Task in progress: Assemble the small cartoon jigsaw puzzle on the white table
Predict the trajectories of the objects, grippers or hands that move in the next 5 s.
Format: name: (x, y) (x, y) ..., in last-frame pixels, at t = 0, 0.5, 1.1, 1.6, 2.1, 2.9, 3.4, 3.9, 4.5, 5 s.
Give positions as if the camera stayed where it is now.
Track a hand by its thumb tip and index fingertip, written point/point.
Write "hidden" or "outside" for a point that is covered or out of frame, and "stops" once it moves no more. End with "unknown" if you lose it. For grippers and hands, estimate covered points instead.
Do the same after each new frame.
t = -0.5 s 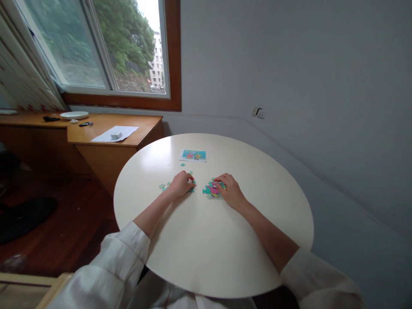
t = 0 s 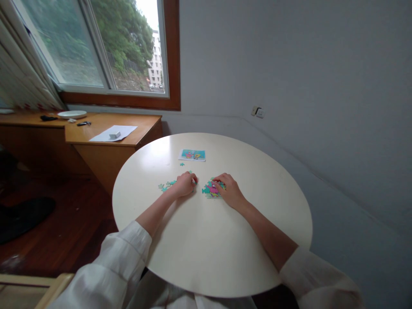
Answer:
partly assembled cartoon puzzle: (218, 189) (218, 189) (218, 189) (218, 189) (219, 190) (216, 197) stops
small turquoise puzzle piece: (194, 182) (195, 181) (198, 180) (202, 183) (203, 184) (204, 186) stops
left hand: (192, 183)/(197, 183) (194, 183)/(195, 183) (197, 181)/(199, 181) (203, 179)/(198, 180) (204, 181)/(199, 180) (203, 185)/(201, 187) (205, 185)/(203, 185) (202, 187)/(204, 188) stops
right hand: (215, 183)/(212, 182) (215, 183)/(212, 182) (215, 183)/(212, 183) (215, 183)/(212, 183) (211, 189)/(210, 181) (210, 192)/(206, 187) (207, 186)/(207, 188) stops

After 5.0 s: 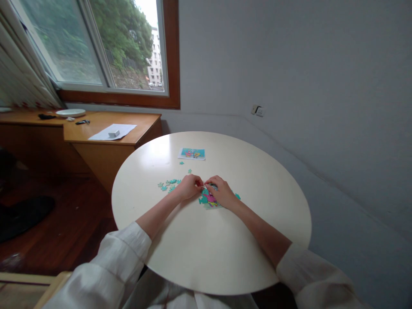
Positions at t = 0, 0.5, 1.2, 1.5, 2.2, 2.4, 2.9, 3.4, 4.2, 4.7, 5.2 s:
small turquoise puzzle piece: (203, 187) (202, 188) (201, 185) (200, 185) (200, 185) (203, 186) (204, 186) (211, 181) (226, 178) stops
left hand: (202, 187)/(203, 188) (200, 188)/(202, 189) (197, 183)/(199, 185) (197, 188)/(200, 187) (199, 186)/(200, 187) (200, 173)/(202, 176) (201, 169)/(207, 176) (198, 171)/(201, 172) (173, 170)/(173, 173) (175, 188)/(176, 183) (176, 187)/(177, 184)
right hand: (207, 185)/(204, 185) (207, 185)/(204, 186) (227, 179)/(220, 178) (232, 182)/(226, 183) (232, 185)/(227, 187) (233, 182)/(227, 184) (209, 185)/(206, 183) (213, 179)/(211, 181) (227, 177)/(224, 176) stops

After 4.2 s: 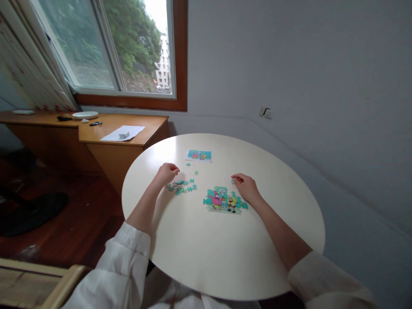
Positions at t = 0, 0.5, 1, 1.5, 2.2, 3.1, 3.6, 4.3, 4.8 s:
small turquoise puzzle piece: hidden hidden hidden hidden (177, 184) (190, 180) (210, 186) stops
left hand: (179, 171)/(180, 174) (182, 189)/(183, 184) (182, 188)/(184, 185) (181, 178)/(181, 179) (180, 185)/(179, 183) (190, 185)/(189, 184) (215, 191)/(211, 189) (218, 190)/(213, 192) (216, 188)/(213, 190)
right hand: (234, 179)/(231, 178) (233, 181)/(231, 180) (233, 182)/(232, 180) (233, 181)/(231, 181) (233, 181)/(231, 181) (235, 178)/(232, 178) (218, 188)/(213, 187) stops

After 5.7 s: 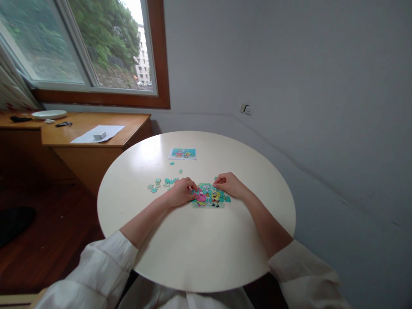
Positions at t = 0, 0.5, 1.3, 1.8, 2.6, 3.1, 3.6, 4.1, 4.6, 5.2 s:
left hand: (197, 197)/(197, 193) (197, 197)/(196, 193) (198, 196)/(196, 193) (187, 182)/(187, 184) (178, 175)/(174, 177) (154, 159)/(152, 162) (159, 179)/(160, 179) (166, 185)/(166, 181) (168, 192)/(170, 190) (166, 191)/(169, 191)
right hand: (213, 187)/(214, 187) (212, 188)/(213, 188) (214, 187)/(215, 187) (221, 179)/(219, 180) (222, 179)/(216, 178) (217, 181)/(216, 178) (217, 179)/(215, 177) (216, 179)/(213, 177) stops

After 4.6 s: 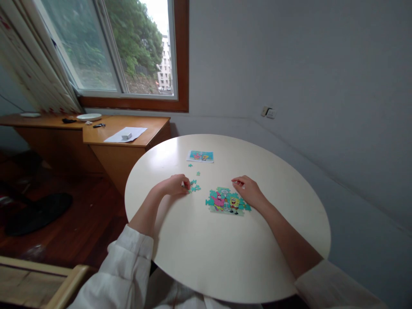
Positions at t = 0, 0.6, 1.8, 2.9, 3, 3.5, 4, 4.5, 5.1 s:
small turquoise puzzle piece: (189, 190) (189, 188) (206, 187) (210, 188) (212, 192) (212, 198) stops
left hand: (186, 192)/(188, 191) (185, 192)/(188, 192) (212, 190)/(204, 186) (214, 189)/(210, 189) (214, 193)/(214, 193) (216, 208)/(221, 203) (215, 209)/(221, 203) (215, 209)/(220, 203) (213, 194)/(216, 193)
right hand: (235, 184)/(231, 182) (234, 184)/(231, 183) (221, 187)/(216, 185) (227, 185)/(222, 183) (232, 184)/(229, 182) (232, 188)/(230, 188) (232, 190)/(229, 188) (232, 190)/(228, 185) (239, 182)/(236, 181)

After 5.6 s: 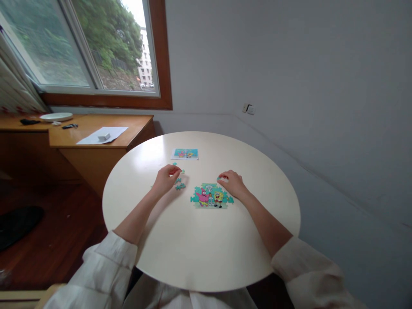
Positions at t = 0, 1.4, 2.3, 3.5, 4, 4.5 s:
small green puzzle piece: hidden (161, 182) (164, 182) (175, 176) (187, 180) (195, 182)
left hand: (181, 171)/(181, 173) (161, 183)/(161, 180) (161, 185)/(165, 184) (178, 179)/(175, 175) (187, 183)/(187, 179) (193, 186)/(193, 179)

